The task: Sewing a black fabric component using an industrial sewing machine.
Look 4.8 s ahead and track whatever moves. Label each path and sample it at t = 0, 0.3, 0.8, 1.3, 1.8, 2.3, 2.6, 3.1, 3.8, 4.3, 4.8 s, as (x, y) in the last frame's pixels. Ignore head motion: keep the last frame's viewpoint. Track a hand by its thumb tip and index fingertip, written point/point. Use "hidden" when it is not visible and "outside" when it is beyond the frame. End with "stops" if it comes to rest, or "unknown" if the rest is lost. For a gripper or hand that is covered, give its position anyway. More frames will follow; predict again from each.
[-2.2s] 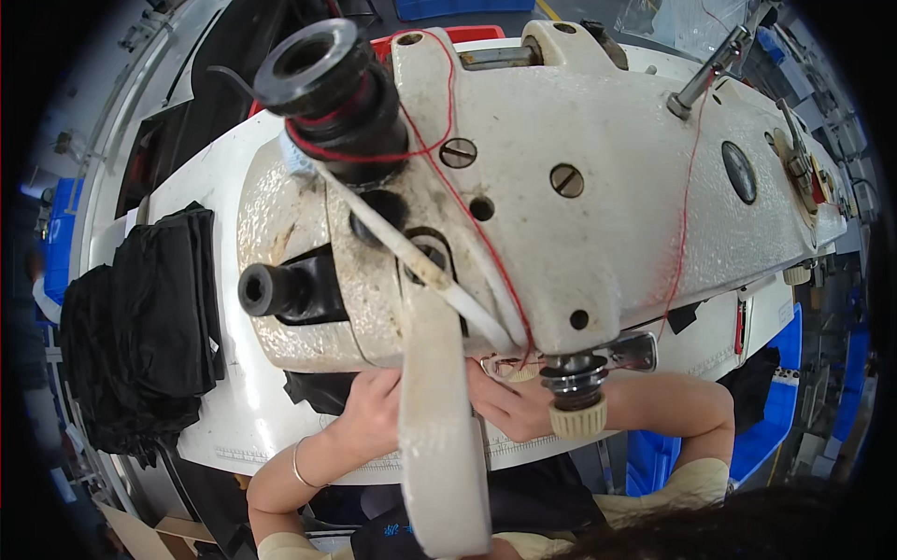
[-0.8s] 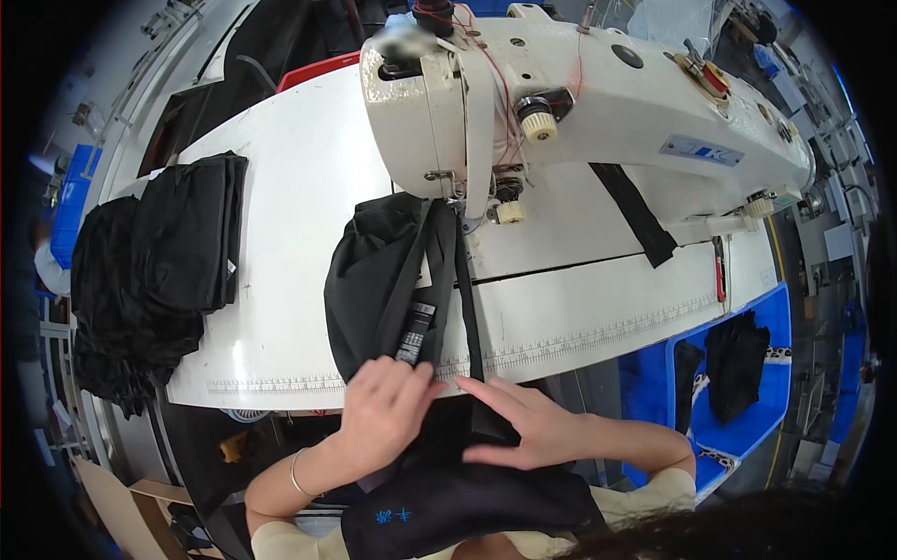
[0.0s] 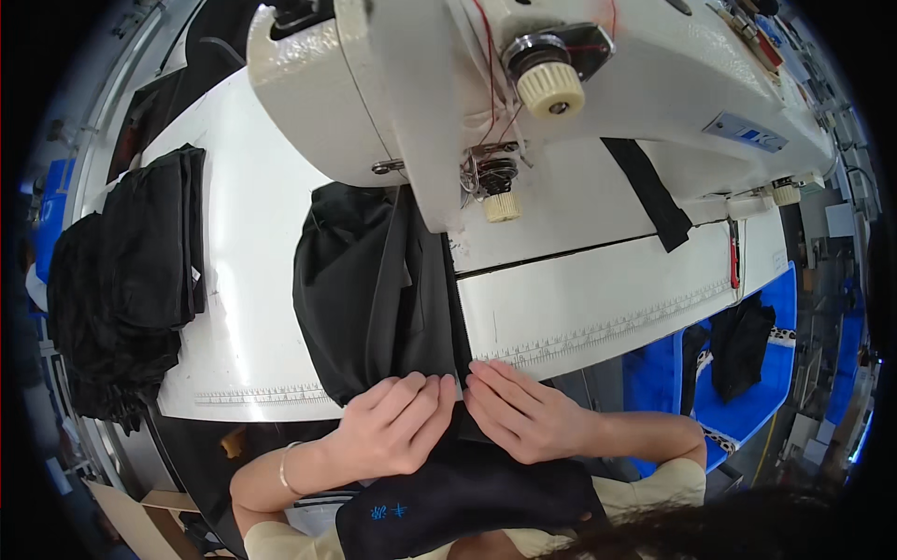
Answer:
black fabric piece with zipper strip: (378, 294) (377, 303) (376, 303) (379, 307) (347, 301) hidden hidden hidden (295, 132) (319, 320) (295, 303)
left hand: (410, 398)/(430, 377) (430, 402)/(448, 375) (425, 406)/(450, 372) (430, 406)/(453, 371) (424, 328)/(442, 296) (397, 285)/(413, 257) (396, 286)/(410, 264) (406, 287)/(423, 255) (393, 229)/(402, 206) (379, 318)/(389, 288) (371, 317)/(332, 255)
right hand: (496, 418)/(480, 393) (495, 419)/(481, 394) (493, 421)/(479, 395) (496, 424)/(480, 397) (489, 351)/(472, 324) (494, 302)/(474, 289) (502, 298)/(499, 294) (487, 252)/(487, 245) (481, 256)/(469, 243) (440, 387)/(428, 377) (397, 258)/(390, 267)

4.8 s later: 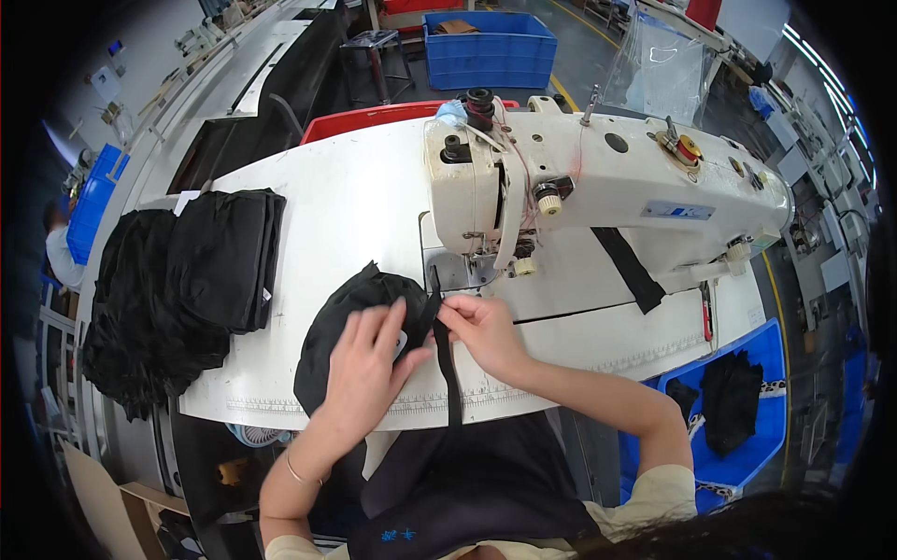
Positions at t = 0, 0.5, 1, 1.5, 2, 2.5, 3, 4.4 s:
black fabric piece with zipper strip: (362, 329) (364, 353) (371, 337) (377, 322) (384, 265) (371, 272) (370, 279) (337, 307)
left hand: (421, 347)/(404, 294) (434, 314)/(441, 296) (438, 251)/(451, 232) (433, 261)/(443, 224) (343, 332)/(357, 311) (321, 265)/(354, 247) (317, 252)/(341, 232) (437, 322)/(449, 297)
right hand: (443, 310)/(435, 317) (476, 373)/(457, 355) (487, 349)/(470, 333) (490, 345)/(478, 330) (486, 461)/(460, 446) (402, 306)/(402, 283) (415, 330)/(415, 318) (494, 344)/(482, 334)

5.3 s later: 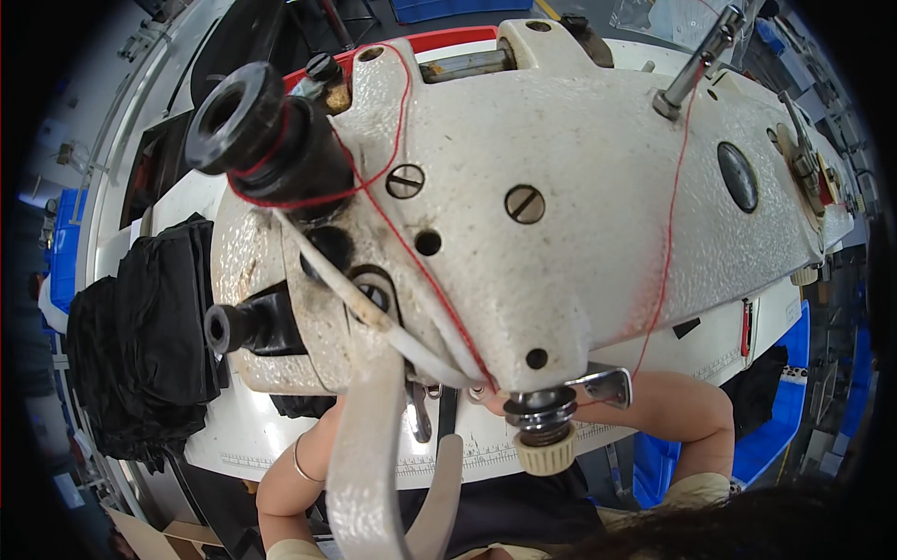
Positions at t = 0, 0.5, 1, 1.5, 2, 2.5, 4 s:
black fabric piece with zipper strip: (301, 405) (305, 404) (307, 388) (282, 369) (295, 379) (291, 356) (317, 368)
left hand: (412, 371)/(423, 350) (417, 370)/(429, 347) (426, 373)/(432, 353) (422, 377)/(439, 347) (422, 367)/(442, 341) (420, 356)/(436, 330) (424, 382)/(436, 354)
right hand: (499, 395)/(501, 387) (497, 392)/(501, 383) (492, 389)/(485, 380) (484, 384)/(467, 365) (487, 373)/(465, 357) (483, 385)/(462, 359) (486, 382)/(474, 369)

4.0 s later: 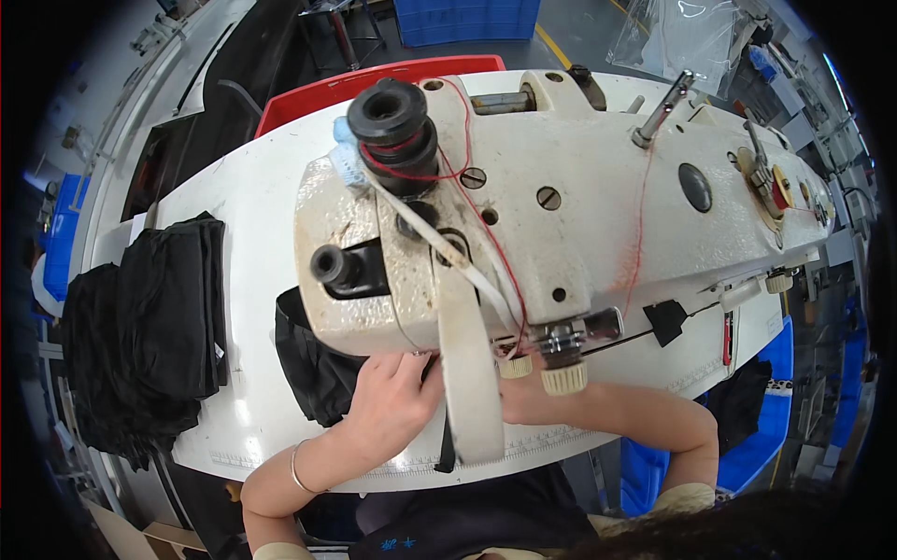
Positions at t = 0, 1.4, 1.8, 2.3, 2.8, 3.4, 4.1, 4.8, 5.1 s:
black fabric piece with zipper strip: (322, 367) (392, 387) (401, 394) (384, 387) (357, 431) (378, 393) hidden hidden hidden
left hand: (424, 384)/(437, 357) (431, 468)/(433, 457) (436, 479)/(450, 470) (417, 461)/(435, 448) (450, 467)/(462, 444) (432, 440)/(456, 408) (417, 378)/(433, 355) (420, 391)/(436, 363) (417, 391)/(434, 366)
right hand: (483, 386)/(472, 373) (496, 450)/(469, 439) (498, 459)/(479, 448) (501, 461)/(490, 448) (502, 467)/(491, 451) (499, 444)/(484, 423) (486, 385)/(476, 372) (497, 373)/(494, 365) (501, 375)/(501, 372)

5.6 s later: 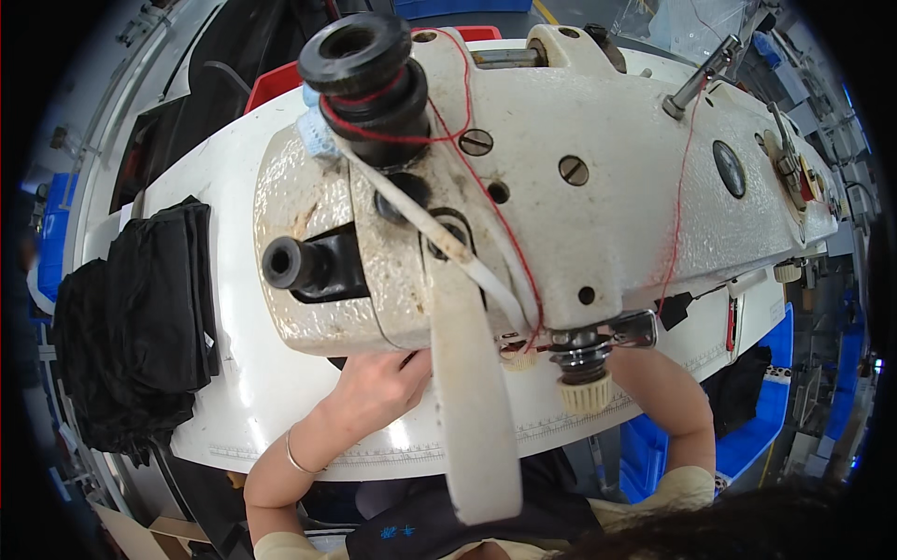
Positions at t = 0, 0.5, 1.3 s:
black fabric piece with zipper strip: (338, 363) (299, 248) (378, 428)
left hand: (417, 364)/(435, 346) (413, 322)/(427, 298) (499, 525)/(498, 516)
right hand: (492, 341)/(501, 346) (495, 344)/(496, 334) (397, 428)/(390, 422)

